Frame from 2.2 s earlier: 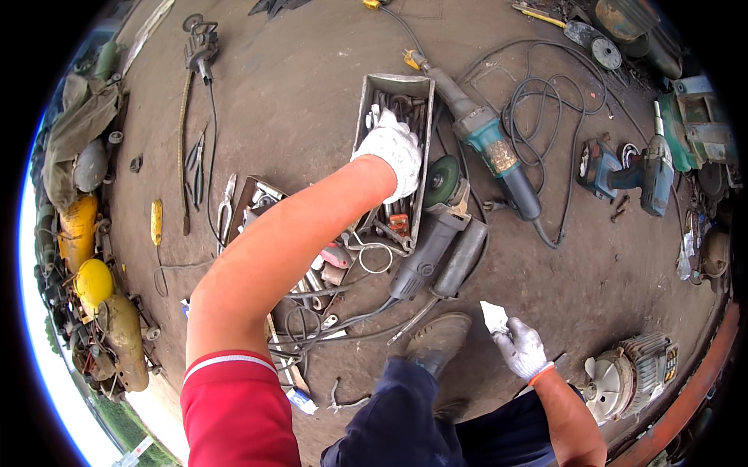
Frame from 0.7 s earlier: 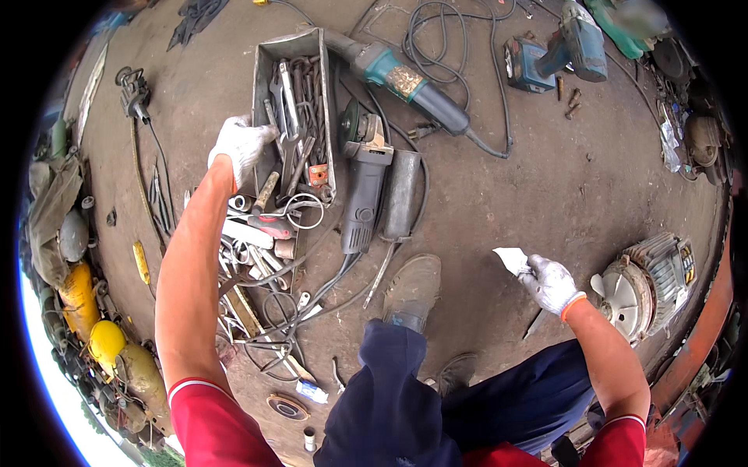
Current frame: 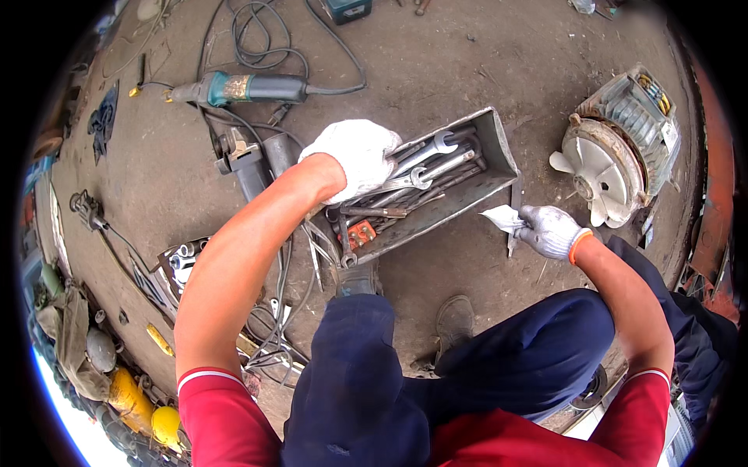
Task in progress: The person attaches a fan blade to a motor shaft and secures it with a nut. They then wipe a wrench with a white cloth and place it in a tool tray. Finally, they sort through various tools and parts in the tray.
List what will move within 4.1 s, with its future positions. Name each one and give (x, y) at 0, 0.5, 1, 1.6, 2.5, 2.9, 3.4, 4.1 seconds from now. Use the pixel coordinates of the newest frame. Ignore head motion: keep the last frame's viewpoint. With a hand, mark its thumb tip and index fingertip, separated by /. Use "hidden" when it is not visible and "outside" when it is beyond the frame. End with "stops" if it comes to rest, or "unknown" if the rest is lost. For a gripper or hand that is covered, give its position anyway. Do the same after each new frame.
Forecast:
crumpled white cloth: (503, 218) (495, 254) (470, 247) stops
tool with worn cream handle and dark tip: (200, 233) (200, 233) (255, 205) (340, 171) (310, 194) (293, 212) (384, 184) (399, 166)
bunch of silver wrenches: (418, 168) (418, 168) (418, 168) (418, 168) (456, 185) (378, 188) (513, 113) (480, 169)
left hand: (389, 163)/(387, 152) (345, 132)/(353, 114) (442, 201)/(448, 178) (301, 190)/(300, 180) (270, 224)/(268, 214) (258, 241)/(258, 228) (341, 206)/(339, 188) (384, 255)/(388, 244)
right hand: (520, 231)/(524, 222) (517, 276)/(517, 250) (472, 180)/(463, 151) (473, 184)/(473, 174) (486, 196)/(486, 183) (401, 198)/(392, 179) (490, 151)/(494, 137) (535, 207)/(537, 190)

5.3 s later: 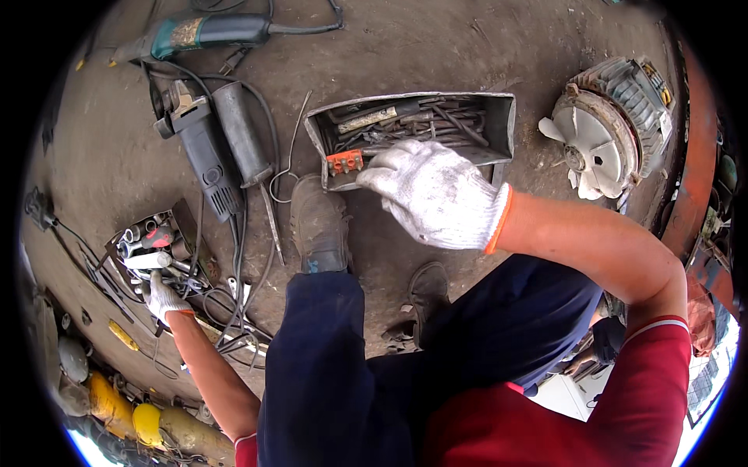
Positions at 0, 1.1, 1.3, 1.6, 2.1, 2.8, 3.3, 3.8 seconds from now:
bunch of silver wrenches: (152, 276) (168, 278) stops
small orange block: (345, 162) (347, 146) (343, 144) (342, 148) (343, 143) (343, 143) hidden hidden
left hand: (152, 272)/(150, 270) (409, 200)/(392, 159) (402, 209)/(392, 168) (394, 209)/(387, 170) (398, 188)/(393, 161) (413, 152)/(394, 130) (413, 157)/(403, 129) (402, 181)/(383, 151)
right hand: (390, 209)/(364, 181) (419, 141)/(406, 125) (364, 136)/(353, 125) (403, 160)/(395, 146) (461, 199)/(460, 175) (429, 146)/(409, 122) (467, 154)/(454, 140) (417, 154)/(411, 133)

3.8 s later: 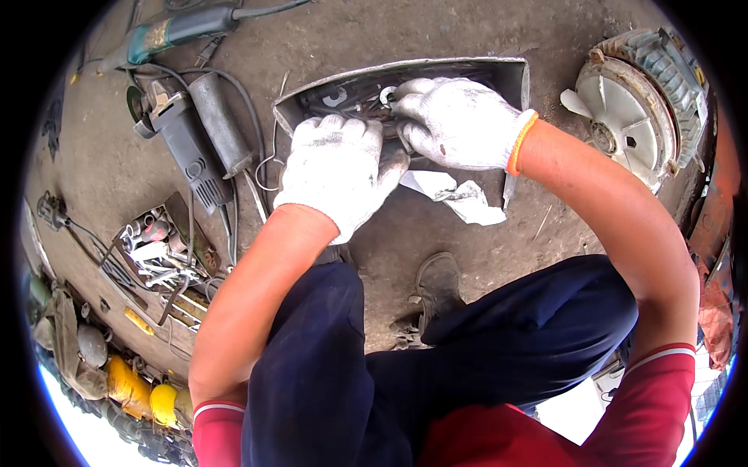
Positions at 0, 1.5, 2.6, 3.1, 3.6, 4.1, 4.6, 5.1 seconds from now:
left hand: (396, 164)/(375, 130) (385, 178)/(360, 132) (355, 163)/(359, 119) (351, 166)/(360, 119) (370, 171)/(369, 128) (394, 173)/(380, 121) (430, 131)/(400, 112) (429, 147)/(385, 125)
right hand: (413, 133)/(408, 109) (440, 181)/(419, 153) (424, 172)/(431, 139) (431, 175)/(438, 145) (448, 155)/(446, 133) (434, 115)/(421, 80) (454, 119)/(440, 90) (433, 115)/(435, 78)

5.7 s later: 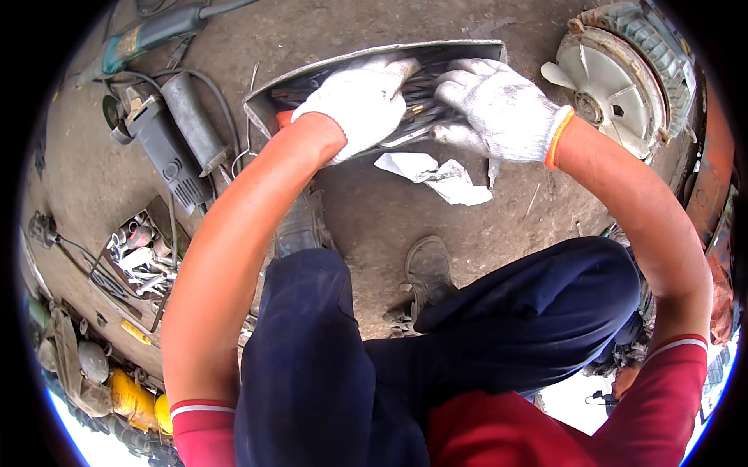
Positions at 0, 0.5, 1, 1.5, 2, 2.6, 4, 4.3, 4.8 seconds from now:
bunch of rusty metal rods: hidden hidden hidden (340, 118) (330, 122) (333, 128) (289, 137) (280, 111) (311, 94)
left hand: (398, 93)/(406, 64) (405, 98)/(399, 72) (401, 108)/(389, 93) (315, 138)/(300, 122) (306, 145)/(293, 129) (302, 154)/(293, 129) (293, 153)/(302, 146) (276, 131)/(259, 104) (277, 113)/(258, 78)
right hand: (441, 128)/(443, 90) (453, 134)/(445, 95) (454, 131)/(445, 95) (459, 138)/(448, 105) (431, 125)/(418, 92) (454, 116)/(448, 93) (446, 112)/(441, 87) (411, 95)/(403, 69) (402, 100)/(400, 78)

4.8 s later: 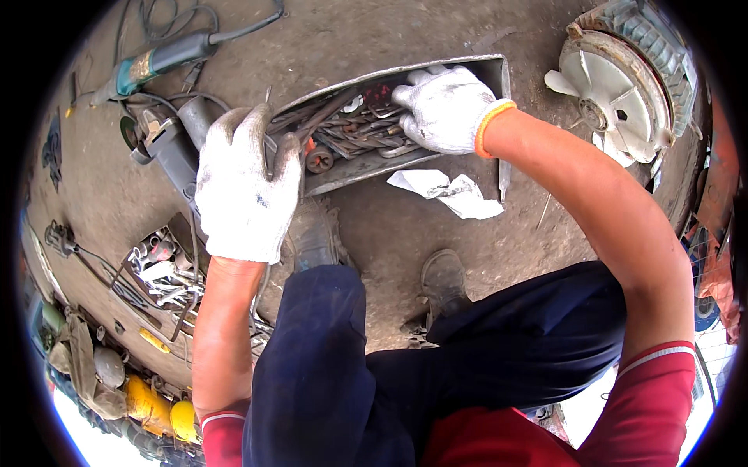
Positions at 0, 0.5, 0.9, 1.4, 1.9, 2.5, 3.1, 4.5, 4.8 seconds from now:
bunch of hex keys and drill bits: (376, 135) (376, 135) (410, 143) (424, 156) (423, 155) (423, 154) (415, 160) (396, 165) (356, 124)
left hand: (286, 139)/(266, 106) (348, 176)/(354, 150) (409, 191)/(402, 177) (391, 137)/(411, 122) (379, 150)/(396, 127) (393, 166)/(393, 118) (399, 190)/(381, 148) (355, 195)/(374, 169) (334, 154)/(336, 126)
right hand: (408, 118)/(405, 96) (414, 125)/(410, 108) (450, 160)/(441, 135) (461, 190)/(437, 149) (457, 178)/(439, 150) (456, 177)/(441, 149) (455, 180)/(439, 145) (444, 171)/(436, 148) (466, 134)/(459, 116)

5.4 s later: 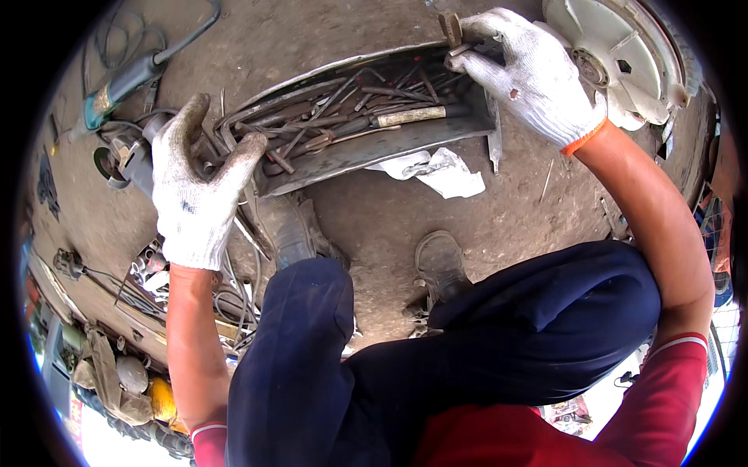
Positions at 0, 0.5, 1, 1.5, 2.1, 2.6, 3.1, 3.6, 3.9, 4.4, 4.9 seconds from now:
tool with worn cream handle and dark tip: (413, 116) (413, 116) (410, 89) hidden hidden (307, 129) stops
left hand: (253, 139)/(207, 104) (397, 112)/(402, 79) (368, 90)/(375, 69) (298, 96)/(326, 48) (349, 150)/(345, 141) (409, 170)/(401, 116) (398, 156)/(391, 126) (304, 170)/(294, 153) (287, 149)/(283, 114) (373, 227)/(372, 200) (346, 204)/(356, 183)
right hand: (458, 60)/(462, 37) (460, 62)/(456, 42) (499, 69)/(500, 55) (475, 68)/(479, 51) (495, 68)/(496, 57) (497, 80)/(495, 60) (490, 97)/(488, 81) (482, 109)/(479, 94) (448, 128)/(458, 118) (403, 142)/(396, 125) (404, 94)/(402, 80)

